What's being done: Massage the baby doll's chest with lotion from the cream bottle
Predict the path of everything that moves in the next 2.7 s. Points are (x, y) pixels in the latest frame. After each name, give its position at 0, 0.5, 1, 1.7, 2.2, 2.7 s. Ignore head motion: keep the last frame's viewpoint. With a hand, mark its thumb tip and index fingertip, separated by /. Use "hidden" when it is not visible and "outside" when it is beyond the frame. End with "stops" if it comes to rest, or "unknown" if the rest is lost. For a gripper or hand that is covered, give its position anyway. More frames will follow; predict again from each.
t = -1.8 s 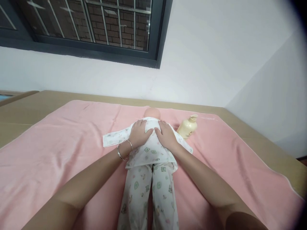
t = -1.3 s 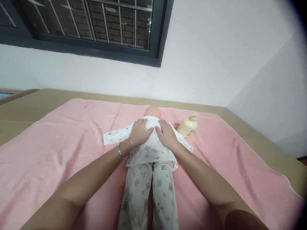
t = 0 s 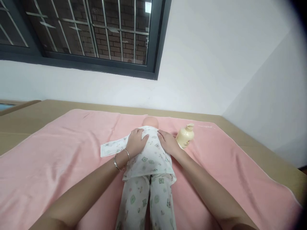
left hand: (147, 135)/(145, 130) (150, 140)/(151, 135) (147, 138)/(150, 134) (149, 137)/(148, 130) stops
right hand: (159, 133)/(156, 131) (154, 140)/(153, 134) stops

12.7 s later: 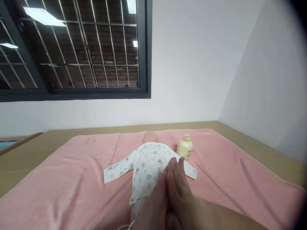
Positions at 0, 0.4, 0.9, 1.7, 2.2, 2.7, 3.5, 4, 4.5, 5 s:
right hand: (160, 216)/(168, 179) (148, 167)/(144, 152) (154, 156)/(156, 146) (153, 160)/(156, 149) (153, 156)/(155, 146) (153, 155)/(153, 144) (157, 149)/(159, 144) (155, 159)/(150, 151) (156, 152)/(155, 144) (156, 152)/(155, 144)

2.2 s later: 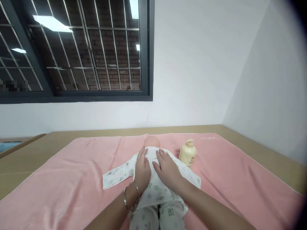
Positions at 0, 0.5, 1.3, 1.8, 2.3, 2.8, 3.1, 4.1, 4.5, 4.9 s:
left hand: (146, 157)/(148, 149) (148, 156)/(148, 151) (151, 158)/(149, 151) (152, 161)/(156, 158) (154, 159)/(151, 150) (154, 159)/(151, 150) (155, 159)/(151, 150) (152, 158)/(151, 152) (154, 160)/(153, 154) (154, 160)/(151, 151)
right hand: (155, 161)/(156, 151) (154, 161)/(155, 149) (158, 154)/(161, 148) (156, 165)/(151, 156) (157, 157)/(157, 149) (158, 157)/(157, 149) stops

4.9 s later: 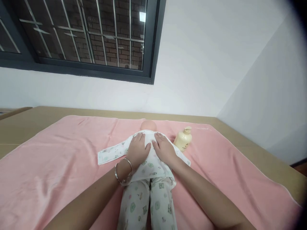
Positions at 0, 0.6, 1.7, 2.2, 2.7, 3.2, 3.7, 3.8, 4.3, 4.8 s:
left hand: (149, 143)/(147, 135) (146, 146)/(152, 145) (147, 144)/(147, 135) (147, 144)/(146, 135) (149, 145)/(150, 140) (146, 143)/(144, 135) (148, 145)/(153, 141) (147, 144)/(151, 139) (148, 144)/(144, 135) (146, 143)/(146, 134)
right hand: (154, 141)/(154, 135) (151, 150)/(143, 145) (152, 145)/(151, 135) (151, 145)/(152, 136) (157, 142)/(154, 136) (151, 143)/(154, 134) (150, 152)/(146, 143) (151, 149)/(147, 141) (152, 144)/(153, 136) (150, 144)/(150, 134)

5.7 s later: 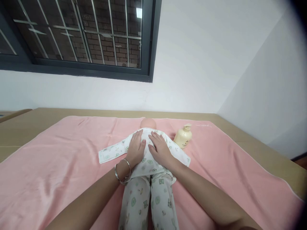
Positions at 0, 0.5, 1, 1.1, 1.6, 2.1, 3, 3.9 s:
left hand: (144, 139)/(143, 130) (145, 139)/(144, 130) (146, 139)/(146, 133) (146, 140)/(146, 134) (176, 133)/(180, 136) (168, 123)/(175, 125) (170, 142)/(178, 147) unknown
right hand: (150, 144)/(148, 135) (149, 149)/(147, 135) (151, 156)/(146, 143) (158, 161)/(151, 146) (195, 132)/(192, 121) (190, 129)/(181, 125) (189, 126)/(183, 124) (152, 173)/(151, 144)

